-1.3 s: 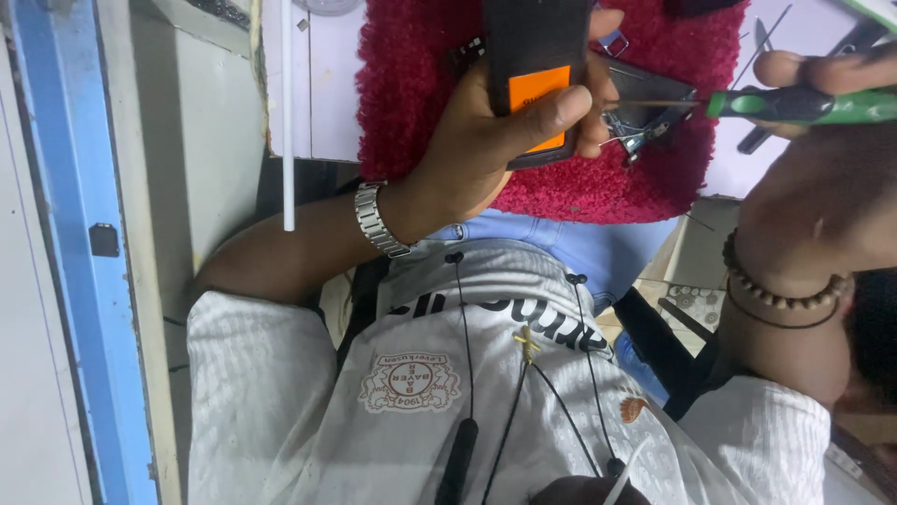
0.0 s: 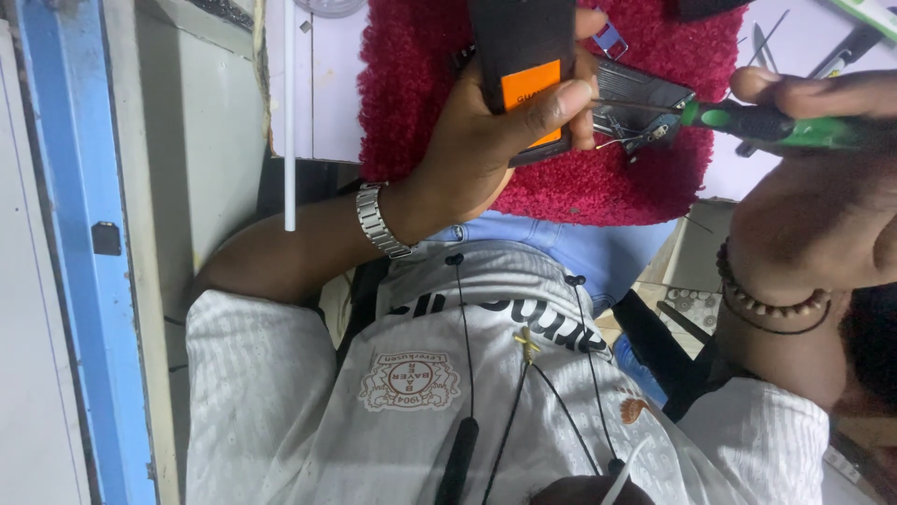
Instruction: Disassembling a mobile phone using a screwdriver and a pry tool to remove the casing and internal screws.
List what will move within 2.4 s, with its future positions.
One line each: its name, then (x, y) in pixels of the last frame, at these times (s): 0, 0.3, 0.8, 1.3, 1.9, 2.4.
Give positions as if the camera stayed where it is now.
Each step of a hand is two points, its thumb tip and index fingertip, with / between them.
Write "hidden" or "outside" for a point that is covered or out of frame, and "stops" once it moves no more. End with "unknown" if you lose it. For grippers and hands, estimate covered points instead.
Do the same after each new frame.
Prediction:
green and black screwdriver: (750, 122) (734, 127) (718, 154) (678, 167) (656, 160) (636, 156)
left hand: (581, 91)/(600, 23) (582, 89)/(599, 25) (531, 50)/(582, 11) (519, 36)/(582, 48) (520, 42)/(564, 66) (521, 50)/(559, 78)
right hand: outside/(806, 103) (896, 182)/(803, 120) (887, 236)/(850, 186) (801, 236)/(800, 198) (677, 186)/(694, 162) (642, 181)/(643, 159)

